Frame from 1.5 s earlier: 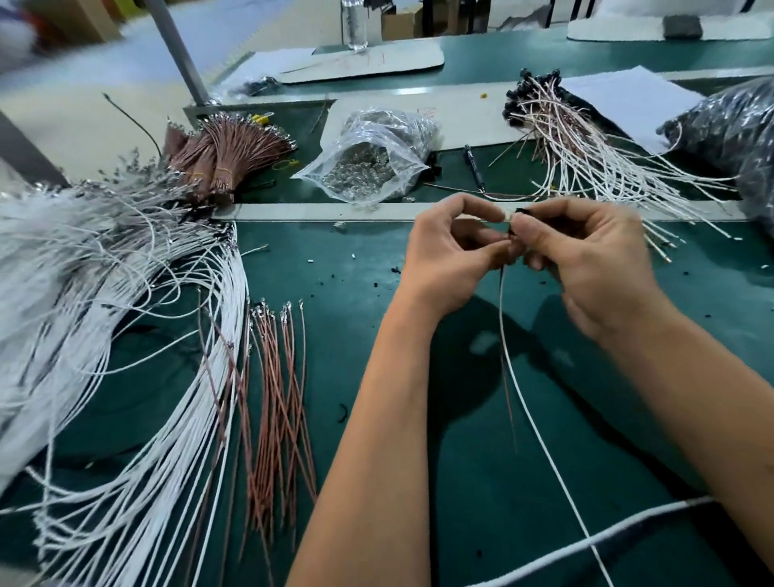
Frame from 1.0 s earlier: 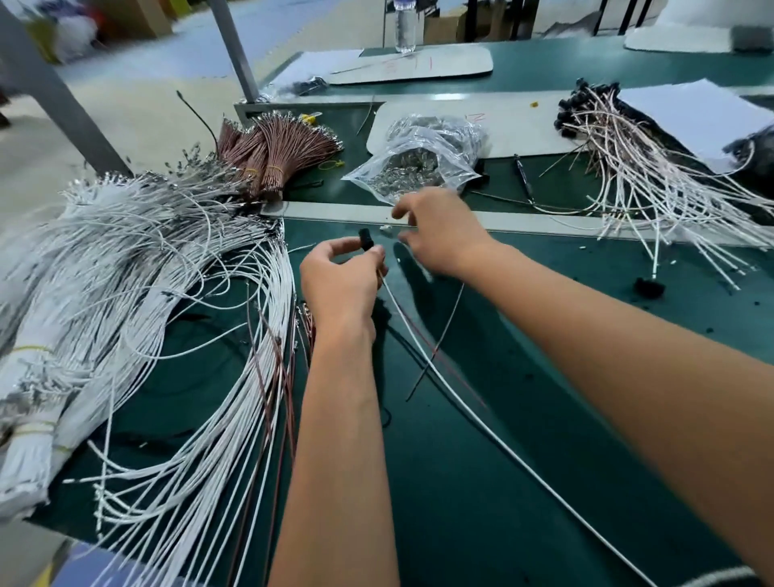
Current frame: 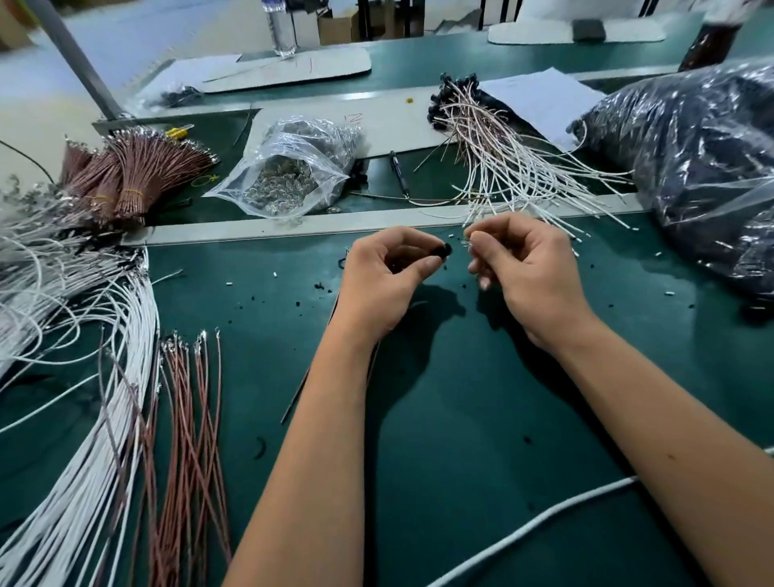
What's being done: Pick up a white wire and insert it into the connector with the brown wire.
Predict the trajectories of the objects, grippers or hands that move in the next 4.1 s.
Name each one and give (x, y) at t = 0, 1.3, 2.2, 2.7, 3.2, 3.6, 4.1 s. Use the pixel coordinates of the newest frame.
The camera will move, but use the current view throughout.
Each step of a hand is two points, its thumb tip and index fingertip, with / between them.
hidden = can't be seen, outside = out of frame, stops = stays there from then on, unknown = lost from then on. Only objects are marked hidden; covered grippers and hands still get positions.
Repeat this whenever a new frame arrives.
black connector with white and brown wires attached: (443, 251) (446, 265) (447, 260) (448, 266) (444, 261) (439, 240) (437, 241)
small metal clip: (466, 243) (454, 261) (456, 257) (452, 260) (457, 257) (484, 230) (463, 234)
left hand: (435, 265)/(440, 251) (439, 275)/(446, 257) (444, 272)/(443, 255) (443, 279)/(443, 260) (440, 272)/(440, 258) (435, 258)/(438, 237) (436, 261)/(437, 236)
right hand: (471, 236)/(467, 236) (459, 265)/(459, 267) (459, 264)/(462, 263) (455, 270)/(457, 268) (464, 261)/(465, 258) (491, 230)/(491, 229) (484, 228)/(478, 228)

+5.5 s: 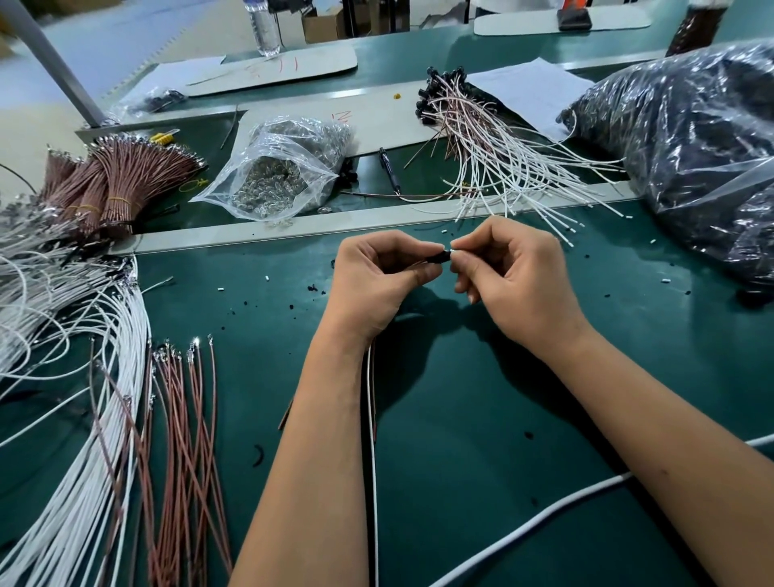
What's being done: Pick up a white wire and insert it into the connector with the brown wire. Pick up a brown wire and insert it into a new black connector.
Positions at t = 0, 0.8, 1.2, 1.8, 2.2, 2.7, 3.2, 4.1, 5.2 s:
black connector with white and brown wires attached: (439, 257) (442, 266) (442, 257) (449, 239) (415, 117) (432, 37) (447, 73) hidden hidden
brown wire: (285, 415) (285, 415) (285, 415) (285, 415) (285, 415) (285, 415) (285, 415) (320, 337) (488, 186)
left hand: (438, 274)/(438, 253) (440, 281)/(440, 262) (439, 276)/(437, 257) (446, 260)/(441, 242) (428, 135)/(422, 137) (481, 187)/(474, 191) (507, 262)/(500, 248) (237, 276)/(261, 282) (420, 245)/(428, 247)
right hand: (456, 255)/(459, 256) (451, 269)/(455, 269) (455, 252)/(455, 258) (469, 233)/(467, 236) (419, 206)/(443, 222) (474, 53)/(470, 78) (484, 104)/(484, 111) (298, 282)/(311, 278) (459, 209)/(459, 217)

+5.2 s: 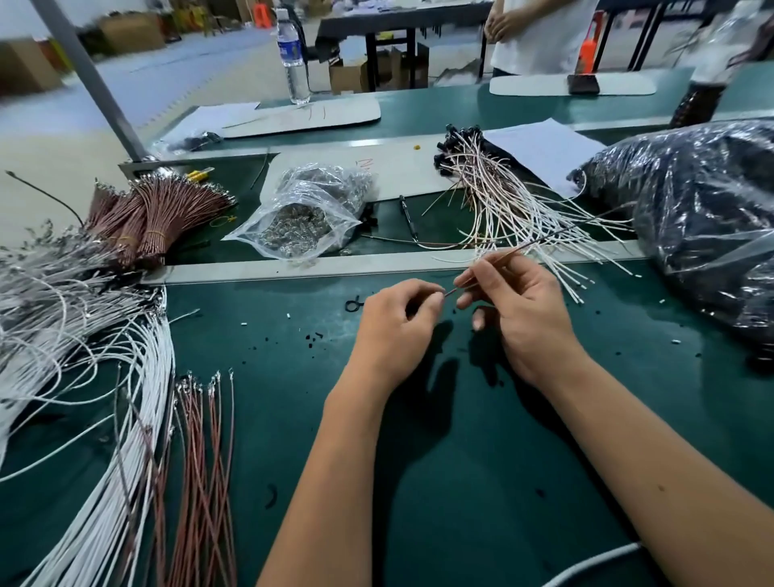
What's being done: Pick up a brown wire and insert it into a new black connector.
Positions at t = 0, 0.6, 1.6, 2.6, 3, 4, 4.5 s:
small black connector: hidden (418, 308) (438, 291) (451, 292) (458, 295) (436, 293) (250, 261)
brown wire: (508, 254) (538, 254) (538, 262) (520, 252) (529, 248) (396, 243) (299, 341)
left hand: (437, 294)/(444, 295) (428, 311)/(433, 304) (429, 299)/(431, 285) (450, 303)/(447, 294) (453, 310)/(455, 301) (434, 280)/(428, 278) (241, 249)/(237, 254)
right hand: (476, 264)/(476, 271) (462, 279)/(466, 277) (471, 276)/(479, 275) (480, 262)/(461, 271) (459, 279)/(466, 296) (434, 301)/(437, 313) (318, 359)/(352, 371)

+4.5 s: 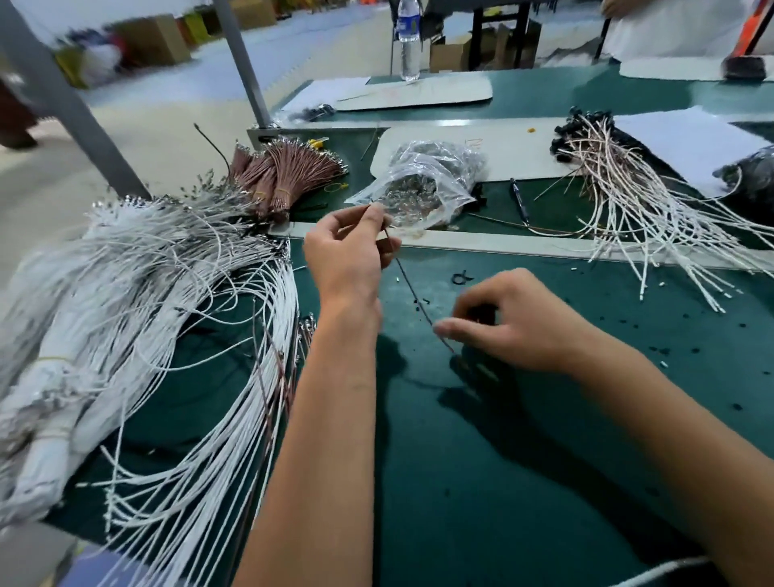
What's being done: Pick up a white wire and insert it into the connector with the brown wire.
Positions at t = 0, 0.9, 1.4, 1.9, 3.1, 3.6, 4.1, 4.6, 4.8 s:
small black connector: (383, 221) hidden hidden hidden (543, 285) (542, 288) (548, 295) (556, 293) (556, 287)
brown wire: (418, 300) (440, 322) (453, 336) (543, 358) (508, 379) (514, 375) (494, 384) (483, 379) (482, 371)
white wire: hidden (298, 259) (519, 216) (547, 311) (626, 272) (636, 268) (648, 265) (643, 267) (654, 264)
left hand: (378, 209)/(375, 213) (283, 274)/(276, 277) (498, 270)/(491, 269) (557, 240)/(557, 245) (550, 309)/(544, 285) (550, 308)/(536, 275) (548, 317)/(539, 298) (555, 310)/(556, 291) (557, 305)/(554, 282)
right hand: (435, 320)/(463, 337) (300, 251)/(308, 252) (539, 163)/(539, 171) (552, 308)/(560, 314) (618, 271)/(629, 261) (617, 267)/(653, 255) (634, 260)/(679, 256) (623, 264)/(664, 260) (629, 263)/(669, 261)

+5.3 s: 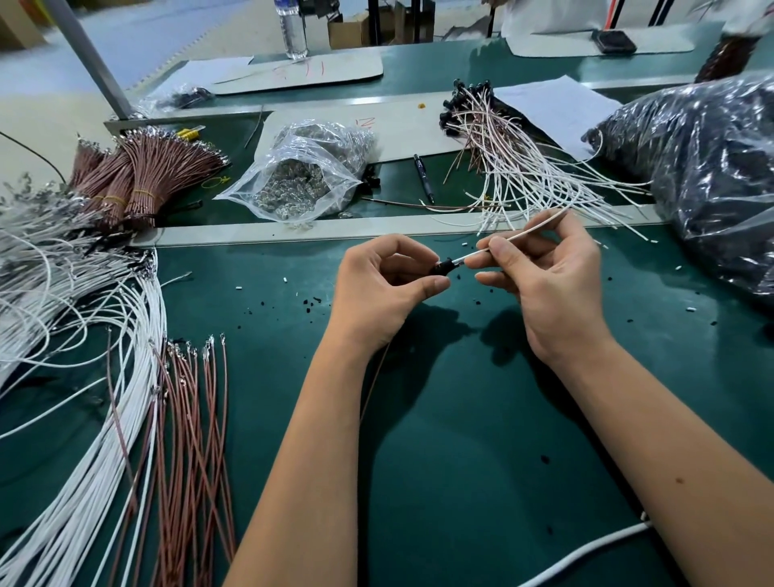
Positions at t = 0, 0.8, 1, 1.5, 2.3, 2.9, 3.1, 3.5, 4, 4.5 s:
brown wire: (379, 367) (366, 374) (366, 375) hidden hidden (376, 377) (375, 379) (372, 381) (375, 380) (406, 377)
white wire: (520, 235) (521, 237) (523, 238) (526, 237) (533, 236) stops
left hand: (447, 287)/(434, 267) (444, 282)/(435, 260) (441, 285)/(426, 257) (445, 282)/(425, 259) (457, 285)/(437, 261) (452, 279)/(440, 259) (454, 283)/(445, 266) (454, 281)/(445, 263) (456, 279)/(447, 262) (431, 264)/(446, 252)
right hand: (493, 240)/(526, 231) (473, 250)/(501, 240) (472, 254)/(500, 244) (472, 254)/(500, 245) (468, 253)/(485, 255) (471, 258)/(499, 233) (471, 256)/(501, 233) (466, 261)/(484, 252) (477, 249)/(493, 249) (486, 242)/(506, 239)

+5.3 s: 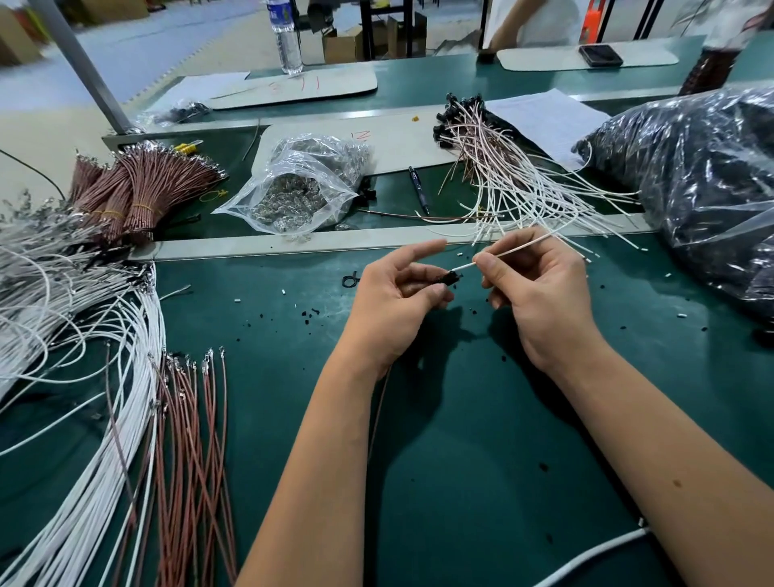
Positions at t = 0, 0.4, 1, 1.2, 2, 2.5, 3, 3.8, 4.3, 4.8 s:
small black connector: (449, 278) (434, 285) (416, 270) (433, 271) (443, 279) (443, 278) (444, 279) (447, 281) (451, 277) (449, 275)
left hand: (437, 293)/(447, 251) (421, 284)/(436, 276) (408, 275)/(404, 263) (428, 280)/(422, 271) (438, 291)/(431, 280) (431, 289)/(433, 276) (433, 291)/(434, 278) (438, 293)/(437, 281) (442, 290)/(441, 278) (447, 291)/(438, 270)
right hand: (476, 258)/(494, 253) (487, 252)/(505, 248) (484, 255)/(502, 251) (480, 254)/(499, 250) (475, 258)/(491, 256) (483, 250)/(503, 248) (477, 256)/(495, 254) (470, 260)/(488, 259) (473, 259)/(488, 260) (465, 265)/(482, 264)

